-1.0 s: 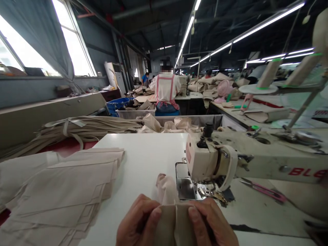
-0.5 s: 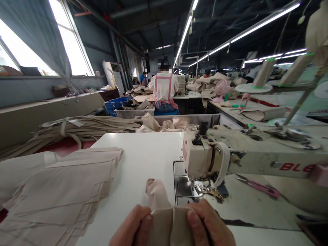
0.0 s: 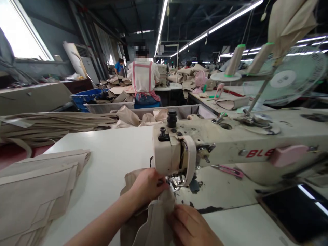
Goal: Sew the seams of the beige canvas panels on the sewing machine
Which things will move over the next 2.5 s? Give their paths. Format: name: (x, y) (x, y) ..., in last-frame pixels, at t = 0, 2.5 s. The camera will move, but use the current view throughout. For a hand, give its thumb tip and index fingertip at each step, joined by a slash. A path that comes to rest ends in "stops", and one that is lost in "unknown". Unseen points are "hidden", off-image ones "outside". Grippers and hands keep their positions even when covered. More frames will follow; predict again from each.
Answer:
beige canvas pouch piece: (149, 212) (122, 194)
left hand: (164, 186)/(164, 188) (100, 170)/(108, 152)
right hand: (181, 223)/(171, 218) (156, 219)/(156, 185)

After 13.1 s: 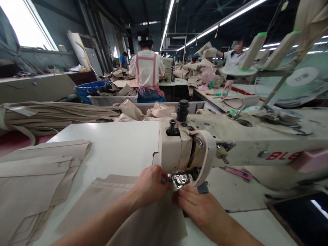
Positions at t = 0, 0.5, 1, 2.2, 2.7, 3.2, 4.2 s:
beige canvas panel with notched corners: (126, 210) (134, 201) (128, 201) (121, 207) (127, 184) (144, 220) hidden
right hand: (180, 201)/(170, 203) (179, 193)/(169, 194) (181, 188)/(171, 194) (187, 231)/(173, 228) (181, 209)/(171, 194) (194, 215)/(185, 195) unknown

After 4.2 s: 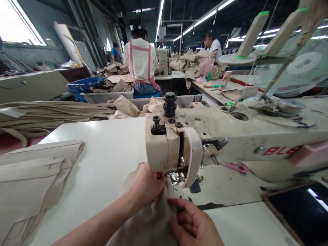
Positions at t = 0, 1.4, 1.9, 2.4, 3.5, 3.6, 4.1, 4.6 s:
beige canvas panel with notched corners: hidden (139, 178) (139, 157) (126, 203) (124, 197) stops

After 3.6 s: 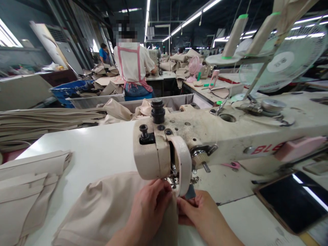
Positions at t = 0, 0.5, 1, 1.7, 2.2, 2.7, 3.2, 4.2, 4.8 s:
beige canvas panel with notched corners: (118, 210) (118, 210) (118, 211) (119, 212) (117, 204) (112, 209) (113, 197) (110, 197) (110, 196)
left hand: (168, 192)/(171, 194) (169, 191)/(172, 195) (158, 190)/(159, 196) unknown
right hand: (170, 197)/(168, 204) (170, 200)/(173, 208) (177, 209)/(164, 195) (178, 203)/(162, 187) (183, 206)/(166, 188) (182, 227)/(165, 213) (184, 211)/(164, 201) (190, 210)/(172, 197) (188, 210)/(167, 194)

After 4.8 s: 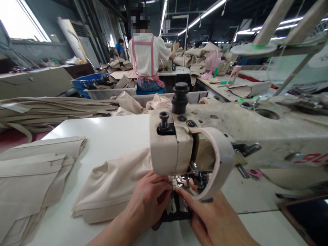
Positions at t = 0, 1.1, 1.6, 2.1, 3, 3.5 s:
beige canvas panel with notched corners: (119, 184) (118, 183) (119, 179) (121, 175) (121, 172) (104, 207)
right hand: (197, 212)/(175, 192) (197, 195)/(176, 190) (199, 198)/(185, 198) (201, 197)/(191, 199) (201, 198)/(184, 193) (202, 200)/(185, 196)

